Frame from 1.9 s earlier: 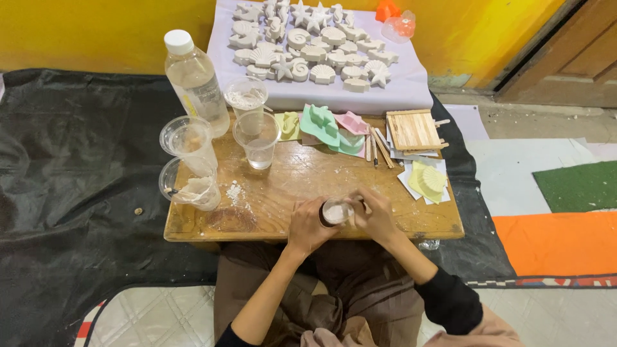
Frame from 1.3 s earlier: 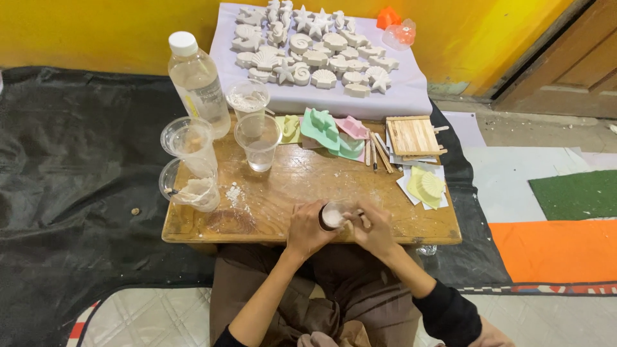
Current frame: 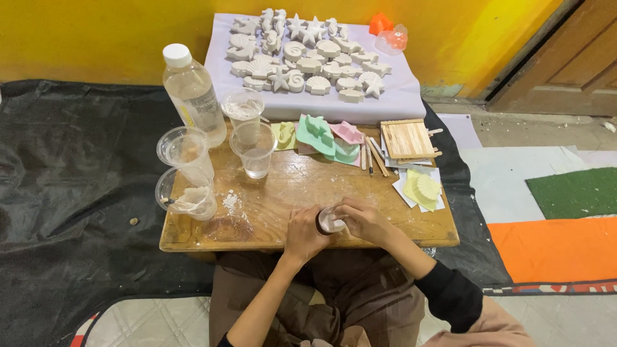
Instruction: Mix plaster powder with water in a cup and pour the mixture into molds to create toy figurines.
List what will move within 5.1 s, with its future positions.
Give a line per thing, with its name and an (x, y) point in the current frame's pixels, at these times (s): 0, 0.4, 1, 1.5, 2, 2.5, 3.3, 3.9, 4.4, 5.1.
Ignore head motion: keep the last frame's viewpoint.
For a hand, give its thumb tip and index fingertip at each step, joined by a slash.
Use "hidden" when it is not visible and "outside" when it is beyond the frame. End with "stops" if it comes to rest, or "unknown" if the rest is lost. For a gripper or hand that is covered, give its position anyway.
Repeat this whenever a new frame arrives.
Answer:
small plastic cup of plaster mix: (330, 221) (331, 218) (330, 219) (331, 219) (332, 218) (334, 219) (342, 223) stops
small stirring spoon: (338, 218) (344, 208) (339, 212) (346, 209) (346, 201) (351, 203) (356, 205) (360, 211) (362, 218) (366, 216)
left hand: (343, 234)/(327, 216) (343, 234)/(326, 211) (341, 233)/(328, 212) (337, 237)/(328, 212) (337, 234)/(328, 211) (345, 233)/(330, 210) (346, 250)/(341, 207) (354, 241)/(342, 217) (356, 239)/(338, 217) (359, 238)/(336, 215)
right hand: (337, 209)/(332, 216) (341, 203)/(345, 208) (332, 204)/(334, 208) (337, 207)/(341, 210) (343, 197)/(344, 201) (351, 194)/(348, 197) (356, 196)/(354, 199) (360, 202)/(357, 205) (365, 210)/(364, 212) (369, 204)/(370, 208)

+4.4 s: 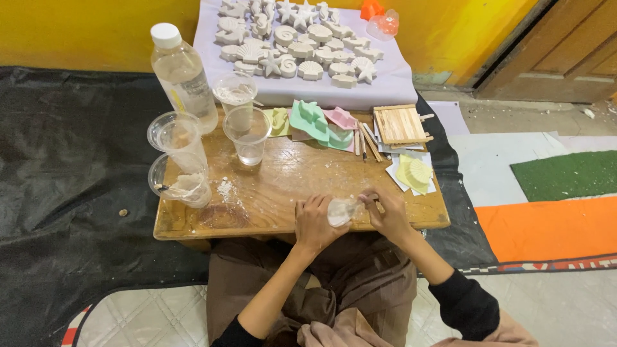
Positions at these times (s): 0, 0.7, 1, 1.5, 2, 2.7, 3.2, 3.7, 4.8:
left hand: (351, 224)/(333, 203) (354, 223)/(331, 201) (352, 225)/(333, 201) (349, 230)/(336, 207) (345, 228)/(334, 207) (342, 234)/(335, 205) (347, 226)/(331, 204) stops
right hand: (361, 195)/(359, 197) (365, 188)/(366, 192) (350, 182)/(353, 187) (337, 195)/(339, 201) (356, 194)/(356, 196) (354, 193)/(351, 197) (352, 209)/(347, 202) (352, 200)/(349, 200) (345, 210)/(346, 211)

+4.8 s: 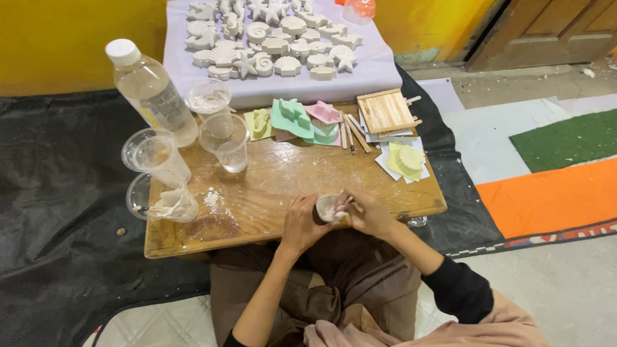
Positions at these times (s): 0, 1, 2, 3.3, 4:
small stirring spoon: (343, 204) (337, 202) (342, 203) (338, 204) (333, 216)
left hand: (338, 224)/(324, 201) (339, 226)/(324, 205) (342, 221)/(325, 202) (334, 217)/(322, 200) (340, 229)/(336, 199)
right hand: (335, 205)/(336, 207) (331, 200)/(331, 201) (332, 195)/(333, 198) (345, 202)/(341, 208) (334, 214)/(334, 226)

